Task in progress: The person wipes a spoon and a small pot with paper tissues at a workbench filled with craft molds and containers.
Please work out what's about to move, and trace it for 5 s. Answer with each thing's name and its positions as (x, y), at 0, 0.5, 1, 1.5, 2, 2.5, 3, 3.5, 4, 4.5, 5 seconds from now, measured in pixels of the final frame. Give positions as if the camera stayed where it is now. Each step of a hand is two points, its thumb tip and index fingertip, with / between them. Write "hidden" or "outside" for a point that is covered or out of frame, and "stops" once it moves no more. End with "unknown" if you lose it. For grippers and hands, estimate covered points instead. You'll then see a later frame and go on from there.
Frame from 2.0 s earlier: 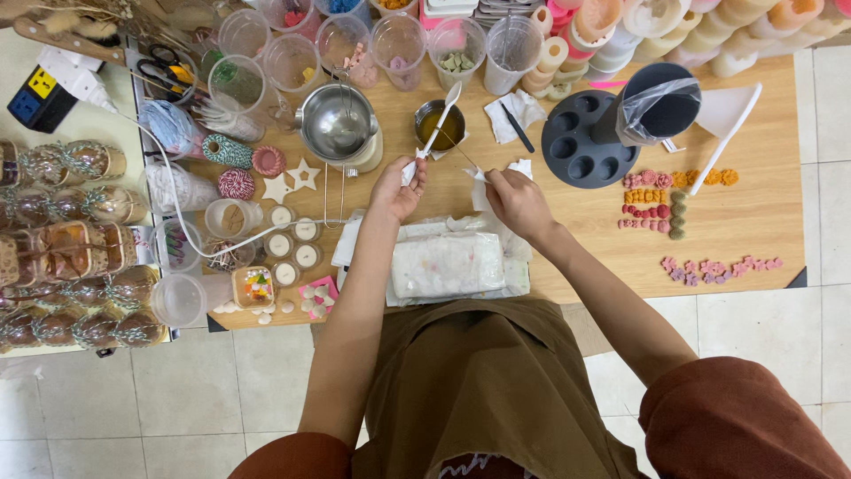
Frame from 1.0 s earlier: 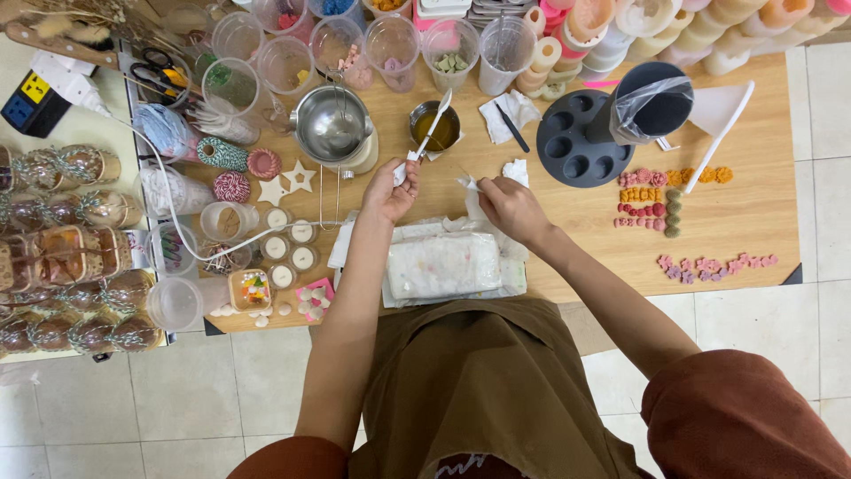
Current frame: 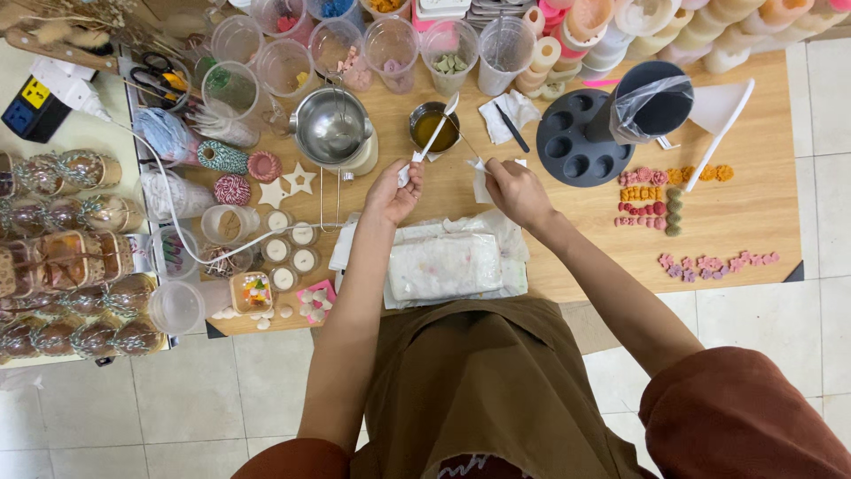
thin metal spoon: (467, 142) (454, 152) (457, 153) (460, 145) (460, 149) (455, 159) (474, 133) (480, 129) (474, 142) (486, 121) (475, 131)
folded white tissue: (406, 173) (403, 176) (402, 175) (409, 177) (414, 163) (402, 184) (410, 196) (420, 176) (413, 171) stops
loose white tissue: (480, 182) (472, 193) (475, 193) (477, 187) (477, 188) (477, 195) (489, 176) (497, 174) (495, 184) (503, 169) (493, 174)
left hand: (409, 160)/(418, 163) (407, 162)/(414, 166) (406, 162)/(417, 163) (409, 164)/(416, 167) (410, 162)/(412, 164) (408, 168)/(416, 167) (420, 177)/(427, 180) (417, 175)/(428, 183) (416, 174)/(415, 181) (407, 172)/(415, 183) (408, 168)/(417, 179)
right hand: (486, 184)/(490, 178) (483, 185)/(487, 180) (484, 188)/(489, 182) (483, 188)/(488, 181) (485, 184)/(490, 178) (488, 186)/(492, 180) (501, 168)/(509, 166) (508, 167)/(514, 164) (507, 174)/(510, 168) (514, 160)/(520, 159) (504, 166)/(509, 161)

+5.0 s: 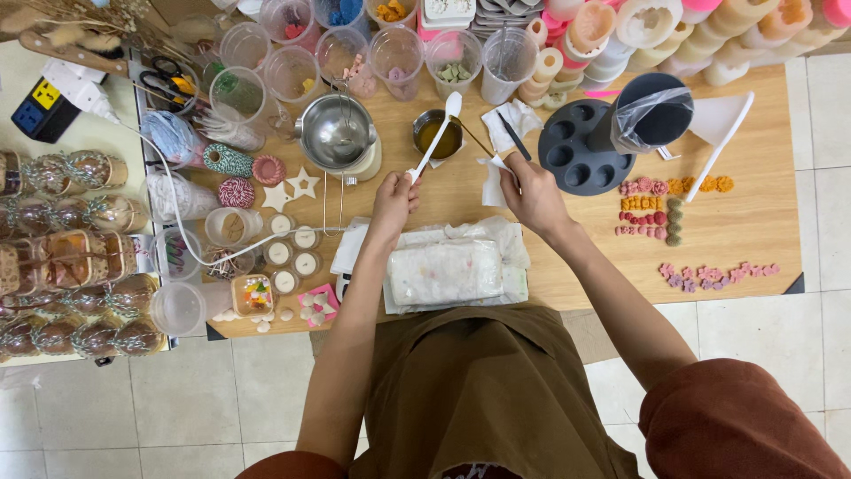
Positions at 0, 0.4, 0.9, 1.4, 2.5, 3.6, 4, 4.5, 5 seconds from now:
thin metal spoon: (475, 138) (478, 132) (474, 139) (470, 146) (470, 148) (477, 127) (492, 130) (494, 137) (484, 138)
loose white tissue: (492, 181) (492, 177) (487, 182) (482, 188) (484, 184) (505, 170) (524, 164) (520, 152) (514, 150)
right hand: (503, 173)/(508, 168) (504, 167)/(510, 164) (498, 171)/(504, 170) (493, 177)/(500, 179) (494, 175)/(506, 180) (517, 156)/(522, 153) (534, 154)/(532, 140) (539, 162)/(531, 151) (539, 165)/(524, 152)

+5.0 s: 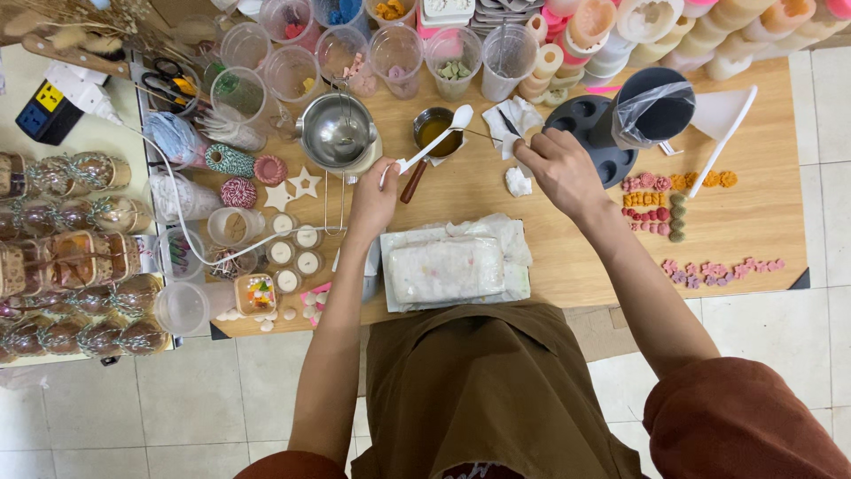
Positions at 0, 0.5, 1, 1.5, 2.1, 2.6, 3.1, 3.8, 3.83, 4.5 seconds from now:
thin metal spoon: (480, 134) (474, 141) (466, 138) (464, 146) (480, 123) (471, 131) (461, 137) (458, 139) (458, 139) (482, 124)
folded white tissue: (400, 166) (395, 164) (399, 166) (399, 166) (400, 166) (413, 170) (419, 171) (418, 172) (418, 172) (403, 170)
loose white tissue: (509, 146) (503, 171) (494, 167) (491, 173) (511, 162) (491, 171) (477, 174) (476, 175) (476, 175) (513, 163)
left hand: (396, 165)/(401, 171) (391, 162)/(396, 165) (396, 167)/(399, 168) (396, 166)/(397, 166) (396, 166)/(402, 173) (410, 170)/(410, 172) (414, 176)/(416, 175) (416, 178)/(417, 178) (415, 178)/(417, 178) (399, 171)/(403, 173)
right hand: (535, 161)/(520, 148) (512, 158)/(519, 156) (503, 153)/(510, 152) (499, 159)/(504, 156) (520, 147)/(523, 139) (503, 150)/(511, 154) (490, 158)/(501, 167) (489, 161)/(493, 170) (488, 161)/(492, 170) (523, 149)/(526, 146)

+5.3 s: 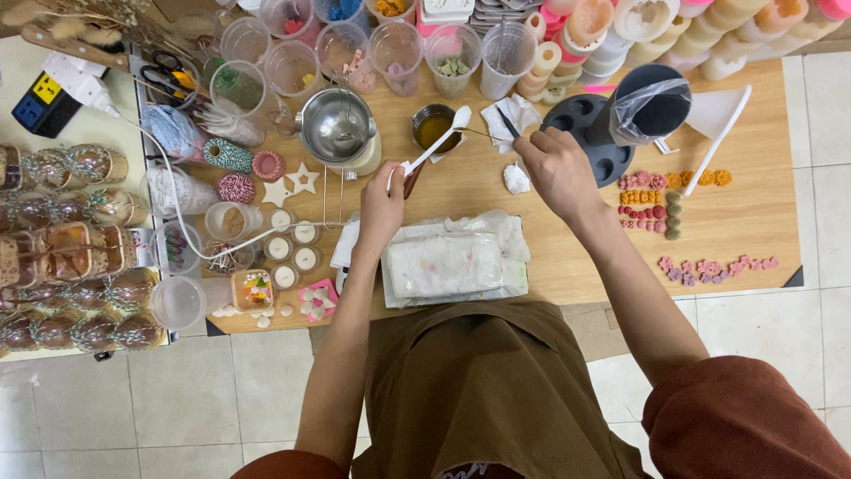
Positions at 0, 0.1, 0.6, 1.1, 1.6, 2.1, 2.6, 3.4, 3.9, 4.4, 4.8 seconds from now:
thin metal spoon: (485, 134) (480, 134) (461, 150) (466, 120) (455, 125) (454, 133) (450, 141) (470, 123) (474, 128) (472, 129) (471, 134)
loose white tissue: (513, 148) (501, 149) (484, 160) (490, 143) (474, 158) (466, 170) (463, 180) (496, 161) stops
right hand: (525, 158)/(519, 148) (523, 161)/(512, 149) (504, 177)/(494, 160) (499, 140)/(503, 135) (485, 147)/(492, 152) (476, 160)/(485, 170) (473, 169)/(481, 177) (505, 152)/(510, 149) (507, 155)/(511, 150) stops

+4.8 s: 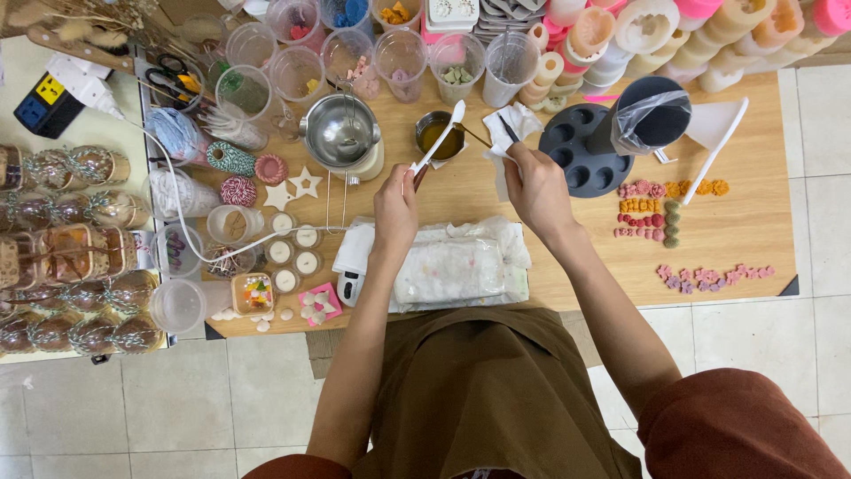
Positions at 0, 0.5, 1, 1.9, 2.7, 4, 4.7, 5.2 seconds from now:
white plastic spoon: (440, 138) (439, 138) (436, 142) (438, 146) (410, 141) (494, 72) (503, 77) (508, 74)
thin metal spoon: (476, 137) (476, 142) (477, 139) (460, 146) (459, 134) hidden hidden hidden
folded white tissue: (414, 168) (409, 165) (407, 166) (414, 167) (382, 178) (479, 63) (492, 46) (492, 38)
loose white tissue: (500, 165) (494, 154) (493, 151) (475, 158) (477, 143) (470, 146) (470, 152) (476, 151)
left hand: (409, 169)/(412, 173) (404, 167)/(408, 166) (402, 167)/(404, 168) (410, 170)/(410, 170) (379, 180)/(386, 179) (468, 74)/(473, 61) (495, 47)/(483, 38) (494, 31)/(484, 36)
right hand: (508, 162)/(511, 156) (515, 171)/(506, 158) (516, 164)/(508, 153) (497, 177)/(485, 162) (483, 135)/(487, 133) (476, 136)/(481, 137) (482, 138)/(487, 139) (483, 138)/(488, 139)

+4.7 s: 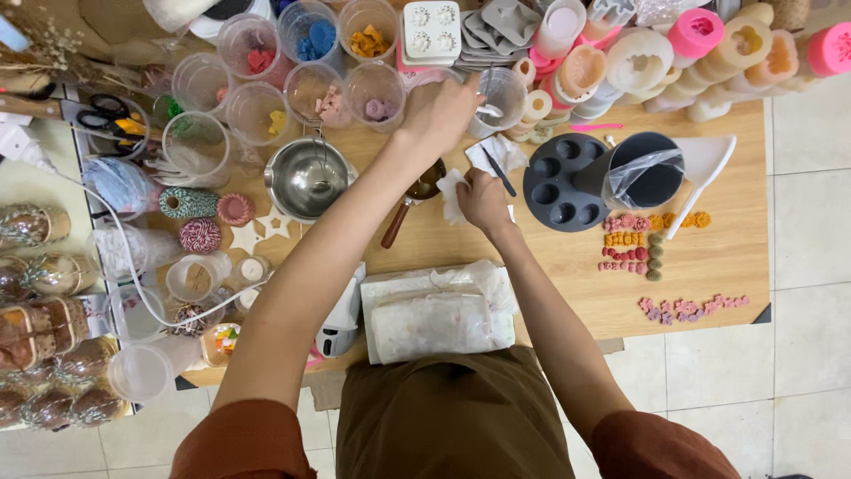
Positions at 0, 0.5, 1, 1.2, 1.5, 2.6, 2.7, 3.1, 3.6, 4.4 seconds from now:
folded white tissue: (476, 96) (478, 102) (396, 203) (386, 244) (369, 280) (380, 266) (391, 266) (373, 247) (398, 233) (404, 229)
loose white tissue: (451, 194) (458, 196) (459, 187) (453, 202) (454, 206) (461, 219) (461, 222) (461, 225) (462, 213) (441, 175)
left hand: (480, 98)/(467, 85) (480, 96)/(468, 97) (394, 215)/(404, 198) (369, 252)/(382, 235) (366, 291)/(365, 276) (379, 281)/(372, 262) (380, 273)/(379, 262) (375, 257)/(373, 249) (393, 246)/(390, 243) (403, 238)/(394, 233)
right hand: (464, 181)/(469, 181) (466, 183)/(471, 182) (465, 179)/(471, 177) (461, 187)/(465, 182) (458, 196)/(462, 191) (473, 210)/(481, 208) (473, 212)/(481, 210) (471, 213)/(481, 212) (472, 203)/(482, 203) (450, 171)/(456, 174)

